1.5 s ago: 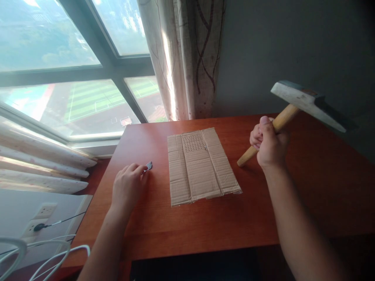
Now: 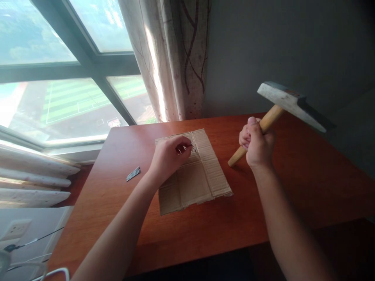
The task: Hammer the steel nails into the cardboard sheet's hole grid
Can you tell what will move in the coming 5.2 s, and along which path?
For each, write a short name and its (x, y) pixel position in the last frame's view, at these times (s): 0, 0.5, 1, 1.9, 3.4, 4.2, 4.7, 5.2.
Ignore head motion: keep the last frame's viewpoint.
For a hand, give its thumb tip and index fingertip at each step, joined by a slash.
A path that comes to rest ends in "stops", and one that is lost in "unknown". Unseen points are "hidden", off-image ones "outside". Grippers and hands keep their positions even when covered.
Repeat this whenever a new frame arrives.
hammer with wooden handle: (271, 118) (273, 118) (259, 116) (208, 139) (212, 136) (206, 145) (206, 145) (209, 141)
right hand: (252, 116)/(255, 137) (254, 116)/(257, 137) (243, 116)/(247, 136) (209, 146)/(231, 157) (211, 144)/(232, 155) (207, 150)/(223, 161) (207, 151)/(222, 161) (208, 148)/(227, 158)

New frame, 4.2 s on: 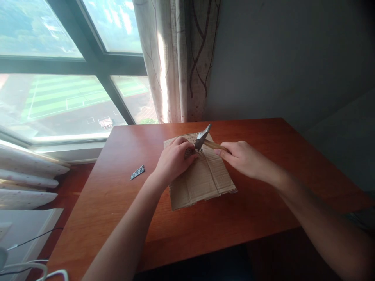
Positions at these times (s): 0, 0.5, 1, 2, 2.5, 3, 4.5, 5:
hammer with wooden handle: (213, 145) (213, 146) (216, 142) (271, 130) (273, 129) stops
left hand: (195, 156)/(194, 151) (195, 156)/(194, 151) (195, 156)/(194, 151) (185, 149)/(186, 145) (140, 173)/(140, 174) (138, 175)/(136, 179) (192, 150)/(194, 149) (192, 151)/(194, 150)
right hand: (214, 150)/(228, 160) (214, 151)/(228, 161) (216, 148)/(233, 157) (253, 129)/(257, 148) (257, 129)/(257, 148) stops

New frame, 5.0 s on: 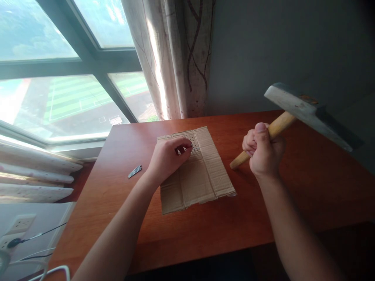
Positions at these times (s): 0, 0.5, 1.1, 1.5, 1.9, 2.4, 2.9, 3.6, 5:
hammer with wooden handle: (281, 123) (280, 124) (280, 123) (279, 124) (277, 125) (224, 134) (210, 137) (207, 133) (207, 132)
right hand: (262, 123)/(262, 146) (261, 123)/(261, 146) (260, 124)/(261, 147) (259, 124)/(261, 146) (257, 125)/(258, 147) (220, 141)/(233, 152) (214, 141)/(227, 155) (210, 134)/(227, 152) (209, 134)/(225, 152)

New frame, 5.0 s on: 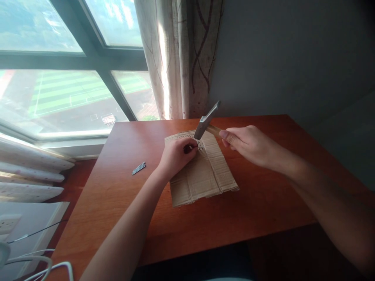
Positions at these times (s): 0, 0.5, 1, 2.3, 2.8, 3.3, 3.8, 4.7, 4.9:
hammer with wooden handle: (215, 131) (212, 135) (210, 138) (211, 139) (236, 123) (274, 126) (283, 132) (288, 131) (289, 131)
left hand: (194, 149)/(196, 151) (193, 150)/(195, 151) (193, 150)/(194, 152) (194, 151)/(193, 145) (193, 152)/(195, 145) (193, 146)/(195, 146) (139, 167)/(138, 169) (140, 172)/(137, 178) (145, 168)/(143, 168)
right hand: (218, 132)/(230, 150) (216, 136)/(232, 152) (214, 139)/(231, 153) (213, 142)/(227, 155) (232, 129)/(242, 141) (258, 125)/(259, 144) (263, 132)/(266, 150) (266, 132)/(271, 152) (266, 132)/(271, 150)

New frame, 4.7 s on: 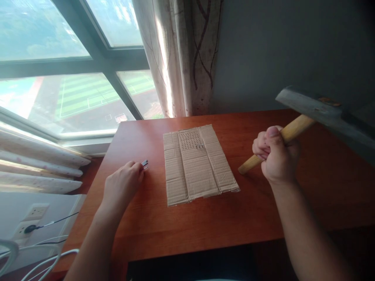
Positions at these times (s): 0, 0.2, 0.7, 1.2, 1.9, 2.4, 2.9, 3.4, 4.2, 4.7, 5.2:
hammer with wooden handle: (296, 127) (297, 127) (297, 127) (296, 127) (288, 125) (216, 133) (209, 128) (207, 133) (209, 134) (206, 139) (246, 118)
steel nail: hidden (147, 163) (192, 144) (193, 145) (193, 146) (193, 145) (193, 144) (193, 145) stops
left hand: (143, 170)/(140, 175) (146, 165)/(144, 166) (190, 146)/(190, 146) (191, 146)/(191, 146) (191, 147)/(192, 147) stops
right hand: (269, 128)/(275, 150) (269, 128)/(276, 149) (269, 128)/(274, 149) (269, 128)/(273, 148) (264, 125)/(269, 146) (215, 141)/(236, 149) (208, 136)/(235, 147) (207, 138)/(232, 150) (208, 139)/(229, 151) (206, 143)/(225, 153) (234, 120)/(248, 137)

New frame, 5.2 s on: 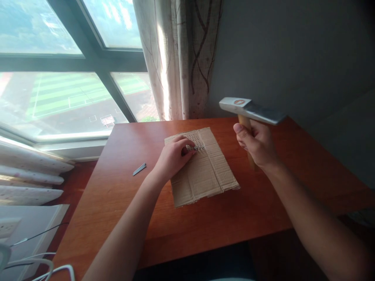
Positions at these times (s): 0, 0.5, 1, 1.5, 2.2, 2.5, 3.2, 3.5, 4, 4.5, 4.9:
hammer with wooden handle: (245, 123) (273, 124) (278, 127) (279, 126) (279, 127) (277, 127) (277, 126) (278, 126) (264, 124) (210, 133) (209, 133)
steel nail: hidden hidden hidden hidden hidden (143, 169) (191, 146) stops
left hand: (192, 152)/(193, 150) (170, 141)/(172, 139) (140, 171)/(139, 173) (142, 170)/(140, 174) (142, 169)/(139, 174) (143, 170)/(141, 173) (188, 148)/(189, 147) (189, 149)/(189, 148) (189, 150)/(190, 149) stops
right hand: (235, 125)/(247, 140) (260, 124)/(261, 145) (263, 126)/(262, 146) (263, 125)/(262, 147) (264, 127)/(262, 148) (262, 126)/(261, 146) (261, 125)/(262, 146) (261, 126)/(261, 146) (251, 124)/(253, 143) (214, 137)/(229, 149) (210, 139)/(229, 150)

